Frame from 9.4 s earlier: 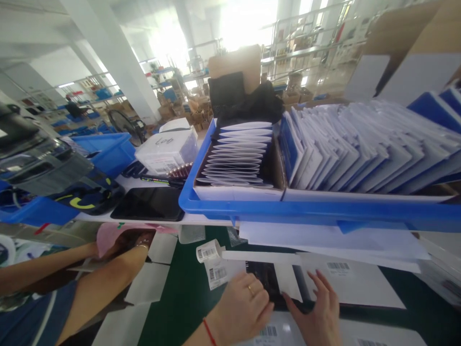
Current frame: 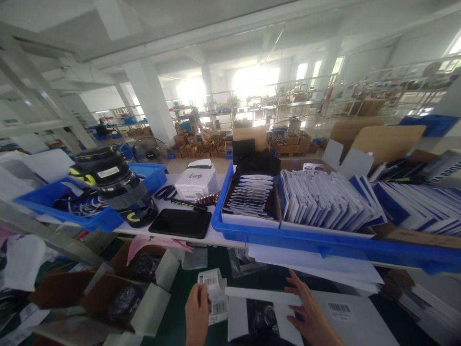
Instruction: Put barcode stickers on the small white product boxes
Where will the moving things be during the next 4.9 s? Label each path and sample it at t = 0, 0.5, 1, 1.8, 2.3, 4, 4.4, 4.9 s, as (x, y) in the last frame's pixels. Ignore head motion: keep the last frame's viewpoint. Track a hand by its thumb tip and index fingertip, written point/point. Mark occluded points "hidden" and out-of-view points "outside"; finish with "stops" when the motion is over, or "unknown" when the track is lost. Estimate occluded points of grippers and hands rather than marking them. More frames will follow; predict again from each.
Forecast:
small white product box: (263, 317) (264, 316) (265, 316) (263, 314) (263, 307) (262, 309) stops
right hand: (290, 315)/(291, 276) (283, 310)/(295, 288) (288, 311)/(308, 287) (293, 341)/(279, 292) (290, 330)/(283, 291) (286, 331)/(289, 335) (272, 333)/(274, 338) (270, 330)/(272, 335)

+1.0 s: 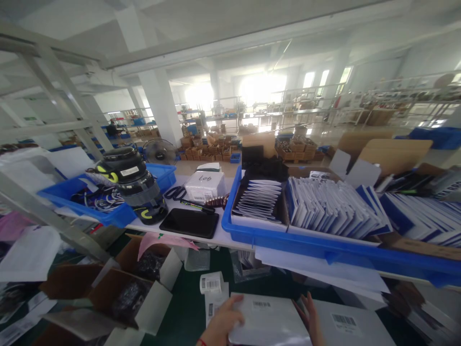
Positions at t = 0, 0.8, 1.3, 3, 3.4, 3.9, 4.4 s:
left hand: (244, 311)/(239, 295) outside/(257, 308) (244, 339)/(258, 305) outside/(268, 331) (259, 343)/(270, 313) (269, 345)/(273, 306) (267, 343)/(273, 307)
right hand: (292, 318)/(312, 295) outside/(282, 298) (293, 338)/(287, 297) (290, 337)/(292, 342) (274, 339)/(277, 344) (272, 336)/(274, 341) (271, 332)/(270, 338)

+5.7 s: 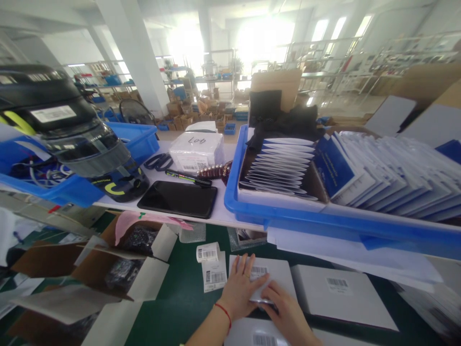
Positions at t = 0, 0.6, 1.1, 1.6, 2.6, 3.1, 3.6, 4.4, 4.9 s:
small white product box: (343, 298) (343, 298) (343, 298) (343, 298) (343, 298) (349, 297) (377, 304) (342, 291) (336, 295)
left hand: (263, 305)/(270, 276) (263, 309)/(269, 276) (263, 305)/(268, 274) (263, 307)/(267, 273) (258, 323)/(267, 304) unknown
right hand: (264, 302)/(263, 304) (270, 302)/(264, 304) (264, 299)/(264, 301) (269, 299)/(271, 308) (368, 326)/(355, 302) (360, 319)/(322, 275) (372, 291)/(340, 257) (359, 295)/(335, 272) (330, 305)/(304, 274)

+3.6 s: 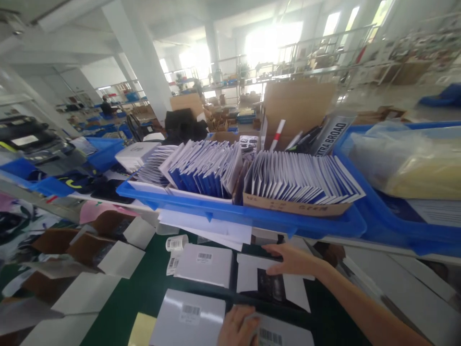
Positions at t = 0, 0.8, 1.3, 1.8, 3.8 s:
small white product box: (272, 282) (260, 274) (262, 279) (269, 277) (265, 292)
left hand: (250, 335)/(258, 324) (237, 269)/(250, 254) (239, 262)/(249, 249) (243, 269)/(251, 257) (252, 278)/(256, 276)
right hand: (270, 271)/(262, 245) (275, 279)/(263, 260) (261, 289)/(248, 264) (277, 287)/(263, 256) (275, 278)/(271, 263)

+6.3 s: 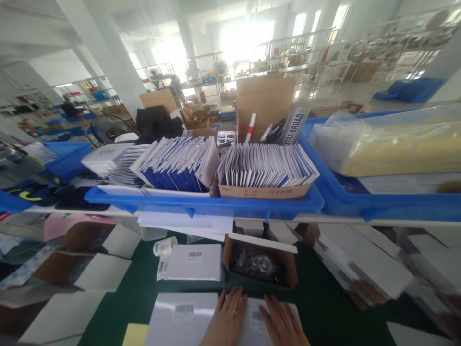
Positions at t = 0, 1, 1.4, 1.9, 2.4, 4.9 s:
small white product box: (264, 323) outside outside (267, 341) (271, 345) (268, 341)
left hand: (240, 327)/(247, 299) outside/(252, 315) outside/(249, 311) (241, 305)/(234, 288) outside unknown

